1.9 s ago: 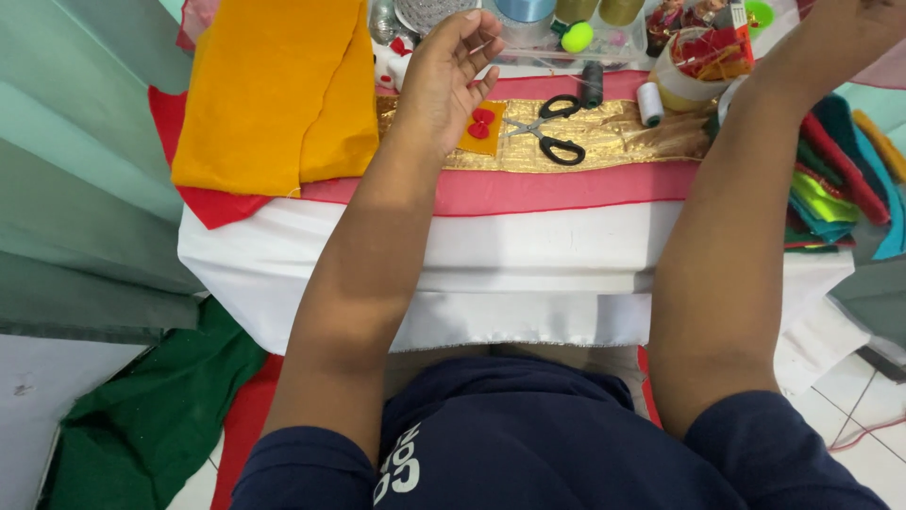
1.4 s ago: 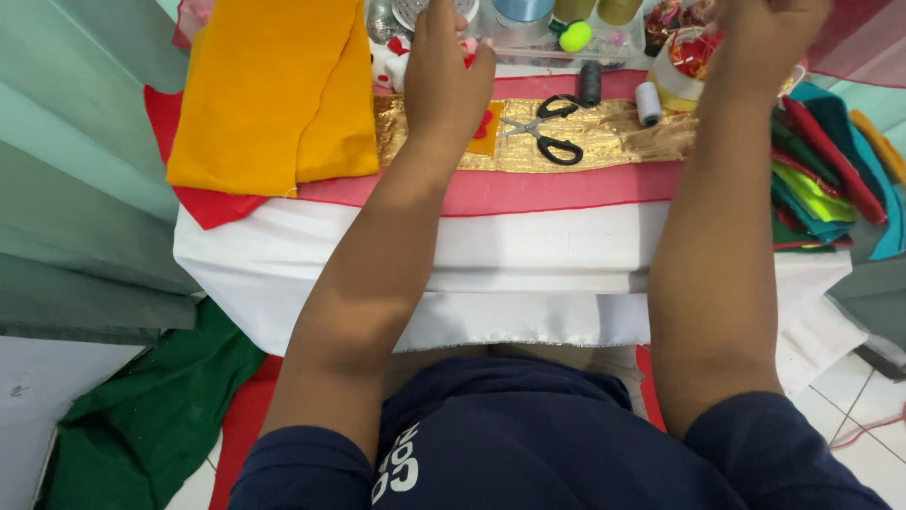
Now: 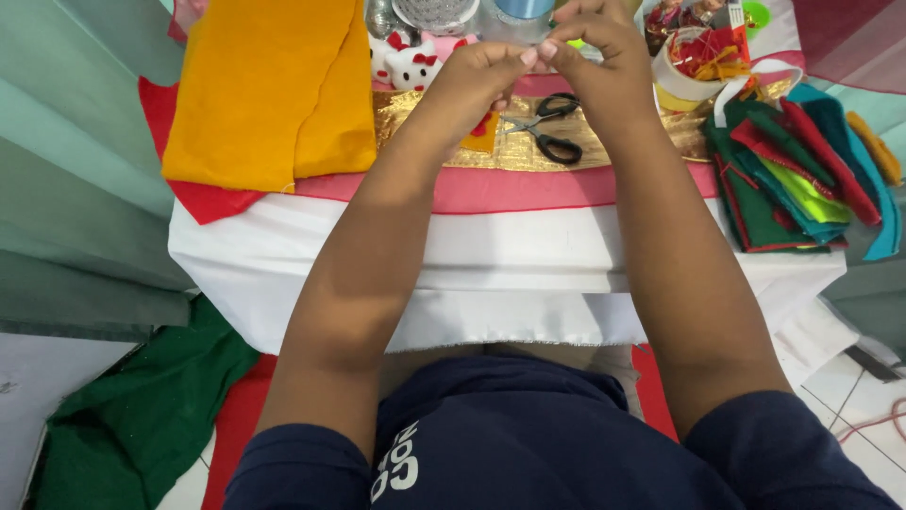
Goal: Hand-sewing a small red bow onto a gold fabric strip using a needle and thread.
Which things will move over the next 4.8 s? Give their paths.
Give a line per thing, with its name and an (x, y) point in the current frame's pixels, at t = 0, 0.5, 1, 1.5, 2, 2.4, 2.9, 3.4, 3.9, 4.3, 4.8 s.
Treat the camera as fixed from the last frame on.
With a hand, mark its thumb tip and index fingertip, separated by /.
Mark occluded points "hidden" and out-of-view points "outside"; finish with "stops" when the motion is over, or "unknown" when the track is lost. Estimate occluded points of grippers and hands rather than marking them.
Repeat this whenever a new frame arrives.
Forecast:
black-handled scissors: (542, 127) (542, 127) (542, 127) (542, 127) (542, 127) (542, 127) (542, 127) (547, 130) (543, 136) (610, 72) (609, 34)
needle with white thread: (538, 54) (514, 26) (489, 9) (484, 27) (482, 34) (483, 34) (483, 36) (463, 29) (464, 28) (474, 33) (500, 45)
left hand: (535, 53)/(546, 60) (502, 20)/(516, 30) (476, 7)/(493, 7) (474, 8)/(489, 8) (477, 11)/(492, 13) (479, 11)/(494, 15) (479, 13)/(494, 13) (454, 5)/(468, 3) (454, 6)/(470, 3) (466, 6)/(482, 11) (500, 24)/(517, 28)
right hand: (541, 42)/(547, 48) (571, 29)/(572, 28) (715, 3)/outside outside outside outside (567, 45)/(563, 30) (562, 133)/(560, 130) (561, 150)/(571, 153) (633, 42)/(619, 44) (624, 20)/(607, 17)

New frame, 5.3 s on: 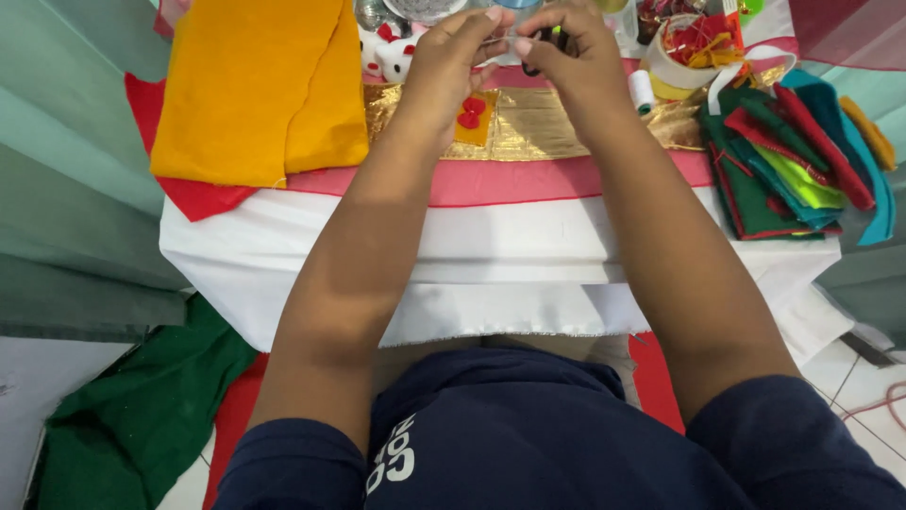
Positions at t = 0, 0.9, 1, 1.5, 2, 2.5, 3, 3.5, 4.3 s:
black-handled scissors: (542, 42) hidden hidden hidden hidden (513, 55) (512, 57) (512, 58) (561, 143)
needle with white thread: (498, 37) (487, 36) (488, 39) (485, 47) (475, 40) (481, 46) (481, 47) (480, 46) hidden
left hand: (493, 18)/(513, 20) (485, 9)/(502, 15) (488, 10)/(504, 17) (486, 6)/(502, 22) (473, 11)/(491, 20) (480, 12)/(495, 22) (483, 14)/(495, 27) (482, 14)/(496, 29) (501, 12)/(519, 27)
right hand: (519, 48)/(522, 34) outside/(653, 19) (635, 3)/(651, 21) (610, 25)/(616, 31) (567, 40)/(555, 32) (519, 61)/(505, 46) (517, 59)/(506, 46) (515, 58)/(506, 49) (583, 83)/(572, 91)

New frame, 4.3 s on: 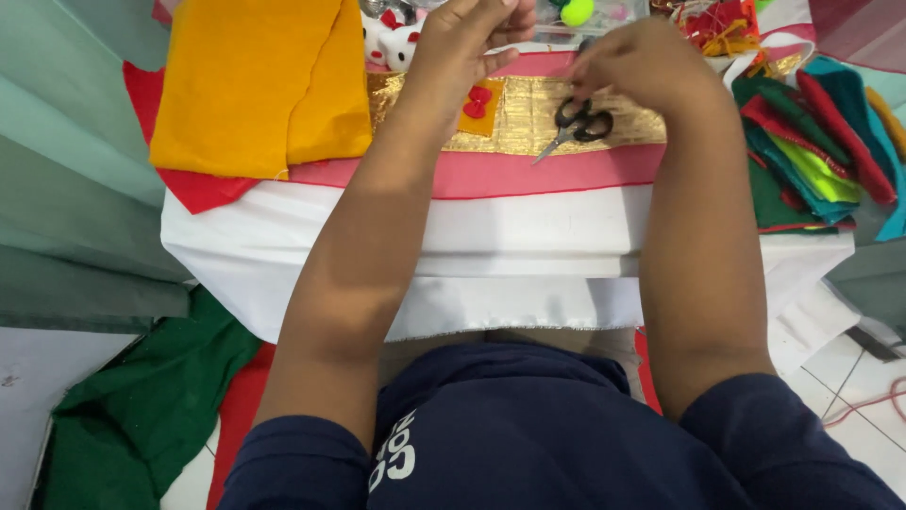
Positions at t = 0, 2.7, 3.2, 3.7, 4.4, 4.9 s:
white thread spool: hidden hidden (570, 27) (533, 15) (535, 38) (536, 54)
needle with white thread: hidden (540, 37) hidden hidden hidden (515, 30)
left hand: outside/(529, 7) (533, 28)/(549, 40) outside/(507, 7) (504, 16)/(522, 21) stops

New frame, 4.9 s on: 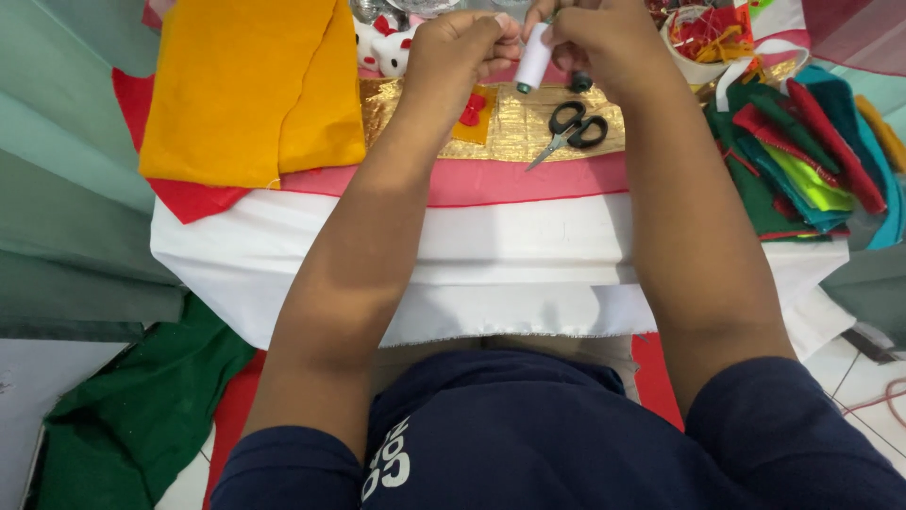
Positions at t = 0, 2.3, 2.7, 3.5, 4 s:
white thread spool: (534, 57) hidden (606, 6) hidden hidden

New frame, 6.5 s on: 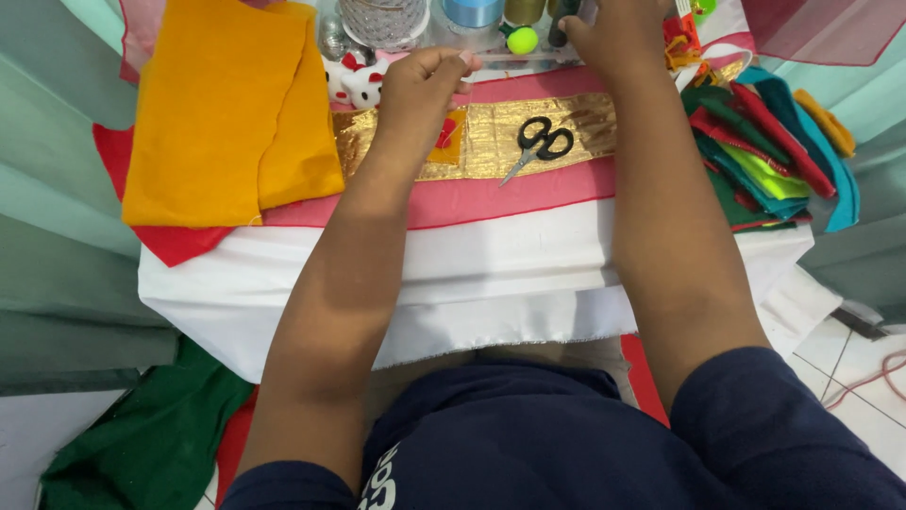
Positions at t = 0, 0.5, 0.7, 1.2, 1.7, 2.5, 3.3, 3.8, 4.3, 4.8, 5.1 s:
needle with white thread: (471, 65) (473, 64) (472, 64) (472, 63) (470, 62) (484, 67) (463, 48) (464, 47) (465, 48) stops
left hand: (462, 56)/(481, 59) (463, 55)/(480, 58) (463, 54)/(482, 57) (465, 56)/(482, 59) (466, 53)/(483, 58) (498, 80)/(495, 86) (457, 36)/(464, 25) (463, 35)/(465, 25) (463, 38)/(469, 27) (438, 30)/(453, 29) (442, 37)/(459, 30)

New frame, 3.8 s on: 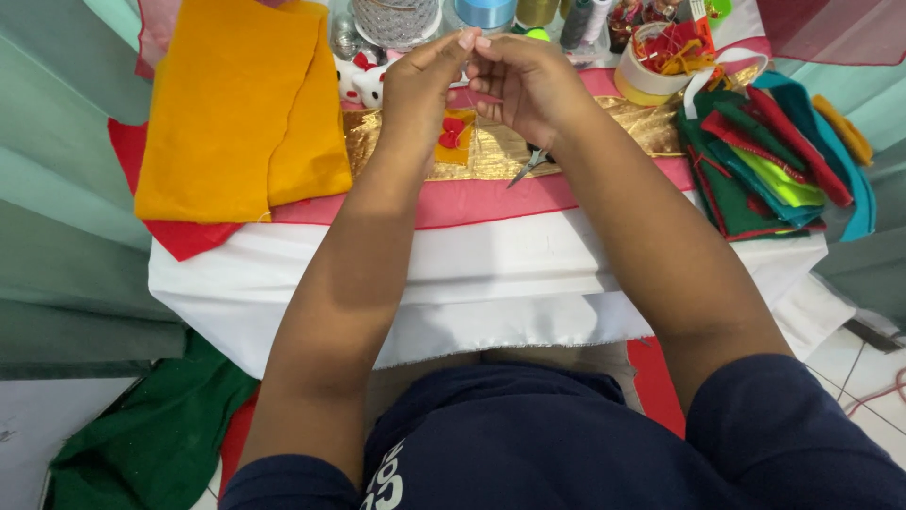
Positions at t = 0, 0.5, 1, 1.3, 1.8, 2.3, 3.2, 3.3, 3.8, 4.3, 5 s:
needle with white thread: (473, 48) (473, 50) (465, 51) (470, 55) (475, 66) (478, 52) (472, 51) (471, 52) (471, 50) (473, 46) (461, 51)
left hand: (472, 36)/(474, 26) (472, 39)/(478, 28) (447, 31)/(462, 30) (451, 38)/(467, 32) (466, 45)/(481, 47) (461, 44)/(476, 48) (451, 35)/(463, 41) (452, 36)/(460, 39) (454, 39)/(467, 41) (445, 34)/(458, 33) (441, 33)/(452, 33)
right hand: (475, 40)/(475, 54) (473, 47)/(479, 53) (482, 59)/(483, 68) (492, 59)/(493, 74) (492, 57)/(499, 62) (501, 45)/(508, 48) (490, 43)/(491, 52) (490, 47)/(492, 59) (496, 48)/(490, 56) (507, 31)/(506, 34) (463, 55)/(465, 56)

